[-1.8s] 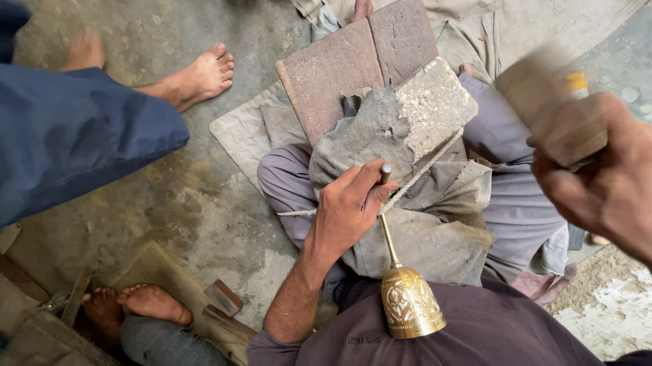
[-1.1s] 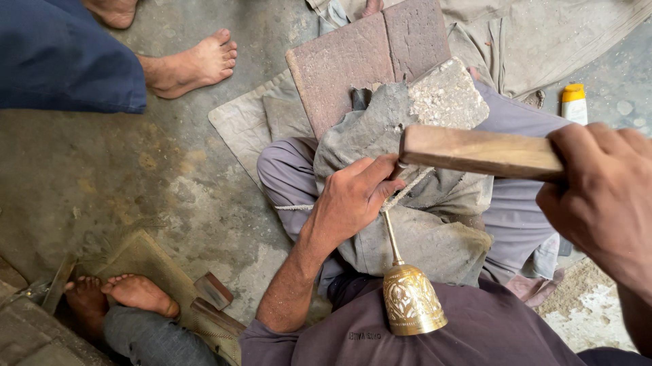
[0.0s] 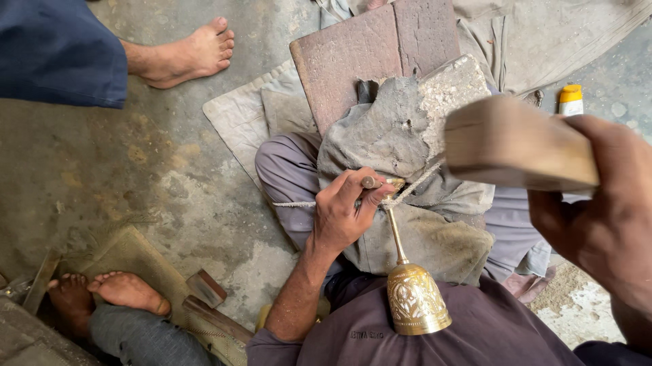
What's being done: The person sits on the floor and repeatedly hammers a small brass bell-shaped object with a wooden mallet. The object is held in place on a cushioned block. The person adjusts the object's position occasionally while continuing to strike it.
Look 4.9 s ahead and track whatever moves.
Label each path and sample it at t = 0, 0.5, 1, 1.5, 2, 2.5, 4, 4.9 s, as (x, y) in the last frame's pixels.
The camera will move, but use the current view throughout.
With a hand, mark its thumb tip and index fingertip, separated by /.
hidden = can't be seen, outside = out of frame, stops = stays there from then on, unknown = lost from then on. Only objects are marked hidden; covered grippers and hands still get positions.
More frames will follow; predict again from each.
wooden mallet stick: (520, 145) (460, 164) (480, 187) (554, 198) (550, 193) (650, 177) (626, 137) (555, 151)
small metal chisel: (375, 183) (381, 189) (389, 196) (401, 198) (419, 176) (443, 179) (452, 175) (387, 188)
left hand: (390, 189)/(376, 174) (384, 187)/(379, 167) (390, 200)/(387, 181) (399, 214)/(397, 188) (420, 192)/(411, 174) (451, 198)/(450, 161) (447, 196)/(448, 164) (400, 204)/(392, 175)
right hand: (543, 177)/(563, 131) (544, 180)/(541, 144) (549, 208)/(548, 185) (518, 211)/(549, 208) (523, 216)/(559, 205) (599, 235)/outside (619, 197)/(651, 171) (607, 188)/(626, 152)

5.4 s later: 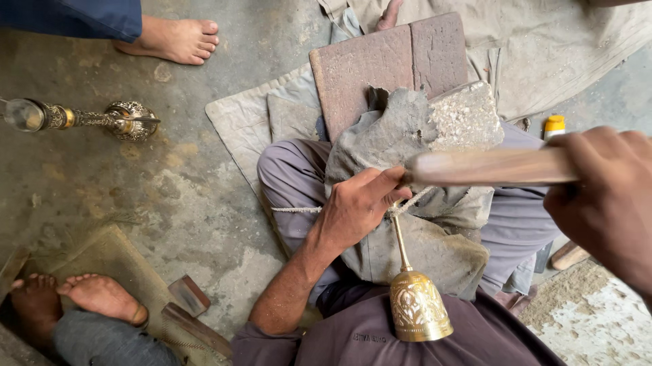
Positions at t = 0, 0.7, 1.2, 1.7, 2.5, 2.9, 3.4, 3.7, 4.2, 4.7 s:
wooden mallet stick: (499, 167) (484, 163) (469, 168) (463, 168) (409, 313) (447, 357) (464, 353) (517, 332) (603, 327) (620, 284)
small metal chisel: (405, 179) (392, 176) hidden hidden (333, 264) (365, 364) outside (381, 312) (454, 268) (486, 273)
engraved brass goblet: (418, 295) (418, 295) (418, 295) (418, 295) (399, 314) (424, 359) outside outside stops
left hand: (410, 197)/(408, 168) (396, 196)/(394, 167) (390, 197)/(385, 166) (386, 198)/(380, 170) (351, 270)/(341, 257) outside/(377, 361) outside/(391, 358) (402, 314)/(395, 301) (463, 281)/(458, 255) (471, 284)/(487, 269)
right hand: (574, 177)/(560, 149) (556, 175)/(543, 150) (562, 179)/(548, 159) (556, 183)/(547, 165) (424, 364)/(433, 317) outside outside/(454, 343) (484, 353)/(493, 328) (553, 362)/(598, 327) (599, 322)/(647, 306)

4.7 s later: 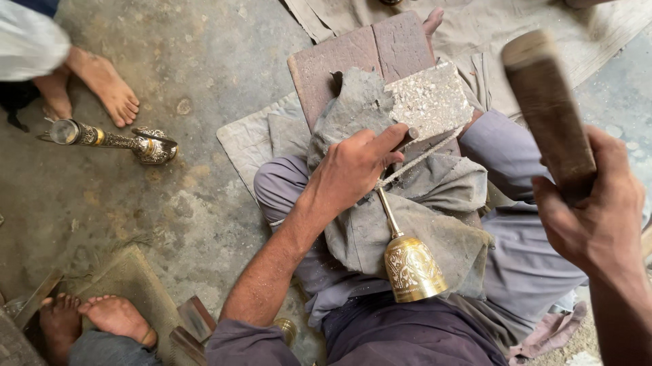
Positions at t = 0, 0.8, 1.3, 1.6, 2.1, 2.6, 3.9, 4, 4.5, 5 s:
wooden mallet stick: (550, 117) (552, 100) (529, 99) (490, 133) (501, 141) (582, 142) (519, 88) (437, 121) (424, 114) (427, 123)
small metal chisel: (407, 137) (393, 139) (386, 143) (382, 145) (365, 149) (374, 157) (359, 159) (360, 158) (360, 148) (361, 155)
left hand: (400, 159)/(404, 127) (395, 159)/(391, 128) (391, 159)/(384, 132) (389, 162)/(378, 133) (382, 160)/(368, 140) (383, 171)/(370, 145) (370, 167)/(357, 149) (369, 166)/(356, 148) (374, 156)/(361, 139) (373, 158)/(363, 140)
right hand: (547, 176)/(582, 128) (562, 170)/(570, 124) (568, 162)/(567, 129) (578, 158)/(564, 133) (582, 164)/(568, 132) (559, 150)/(551, 123) (502, 131)/(502, 114) (491, 127)/(491, 110) (506, 113)/(498, 102) (505, 110)/(501, 108)

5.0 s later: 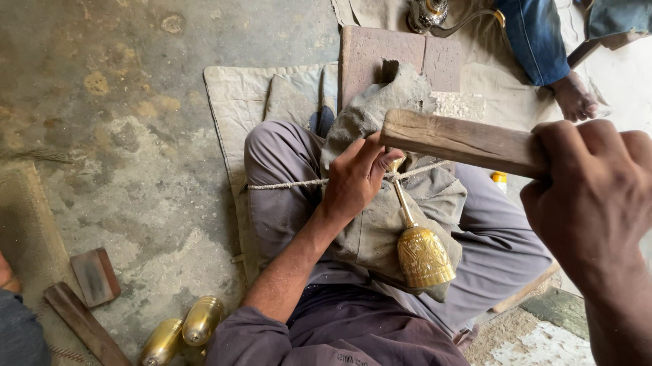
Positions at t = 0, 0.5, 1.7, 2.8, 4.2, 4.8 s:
wooden mallet stick: (469, 142) (461, 234) (355, 247) (397, 316) (453, 165) (494, 196)
small metal chisel: (386, 150) (366, 143) (413, 56) (411, 61) (395, 152) (453, 133)
engraved brass goblet: (422, 248) (422, 248) (387, 226) (421, 254) (436, 235) (436, 235)
speckled stone block: (456, 107) (456, 107) (458, 106) (451, 102) (459, 65) (459, 65)
left hand: (397, 158)/(394, 137) (375, 155)/(365, 151) (429, 58)/(419, 58) (423, 66)/(415, 72) (397, 163)/(392, 152) (455, 153)/(458, 126)
right hand: (547, 155)/(548, 151) (432, 291)/(459, 250) (376, 280)/(392, 250) (424, 302)/(424, 281) (444, 186)/(441, 160) (477, 223)/(494, 201)

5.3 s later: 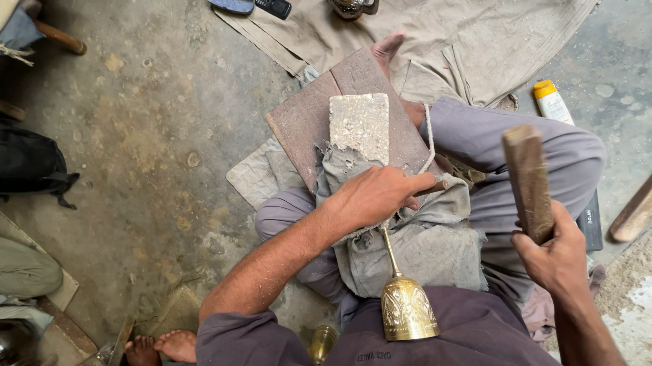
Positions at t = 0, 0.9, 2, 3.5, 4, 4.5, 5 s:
wooden mallet stick: (530, 188) (509, 209) (509, 193) (509, 185) (559, 163) (522, 134) (504, 135)
small metal chisel: (432, 188) (420, 186) (415, 190) (398, 191) (398, 198) (382, 193) (371, 195)
left hand: (420, 205)/(424, 183) (412, 206)/(408, 184) (404, 208)/(406, 188) (393, 207)/(394, 179) (388, 210)/(395, 189) (384, 207)/(382, 183) (372, 206)/(371, 180)
right hand: (516, 233)/(530, 204) (524, 225)/(531, 209) (522, 208)/(531, 194) (534, 199)/(540, 173) (517, 187)/(522, 162) (506, 180)/(517, 150) (498, 174)/(503, 154)

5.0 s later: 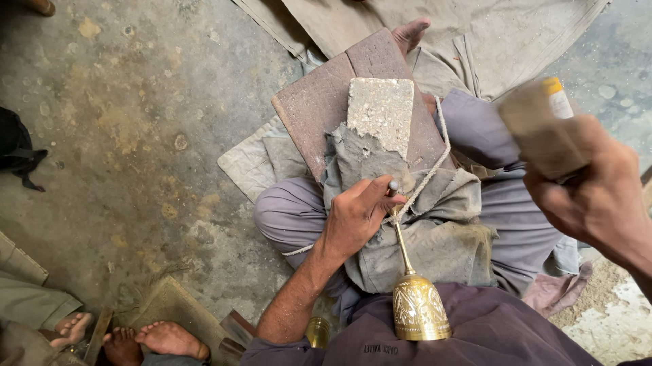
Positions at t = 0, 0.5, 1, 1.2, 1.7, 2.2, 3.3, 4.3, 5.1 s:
wooden mallet stick: (545, 130) (508, 159) (477, 148) (465, 167) (470, 168) (472, 174) (424, 305) (394, 304) (518, 184)
small metal chisel: (393, 188) (390, 193) (386, 188) (386, 196) (387, 194) hidden (387, 278) (381, 199) (425, 189)
engraved brass goblet: (419, 298) (419, 298) (419, 298) (419, 298) (419, 298) (419, 298) (418, 292) (405, 299) (414, 301)
left hand: (392, 200)/(395, 172) (391, 202)/(391, 180) (392, 197)/(389, 173) (390, 201)/(391, 184) (398, 198)/(390, 177) (397, 199)/(393, 177) (395, 303)/(390, 272) (382, 209)/(378, 193) (416, 206)/(425, 182)
right hand: (534, 171)/(542, 150) (545, 168)/(533, 133) (537, 164)/(531, 127) (536, 160)/(524, 134) (551, 172)/(537, 146) (547, 171)/(548, 148) (457, 341)/(429, 300) (431, 345)/(431, 296) (515, 234)/(541, 198)

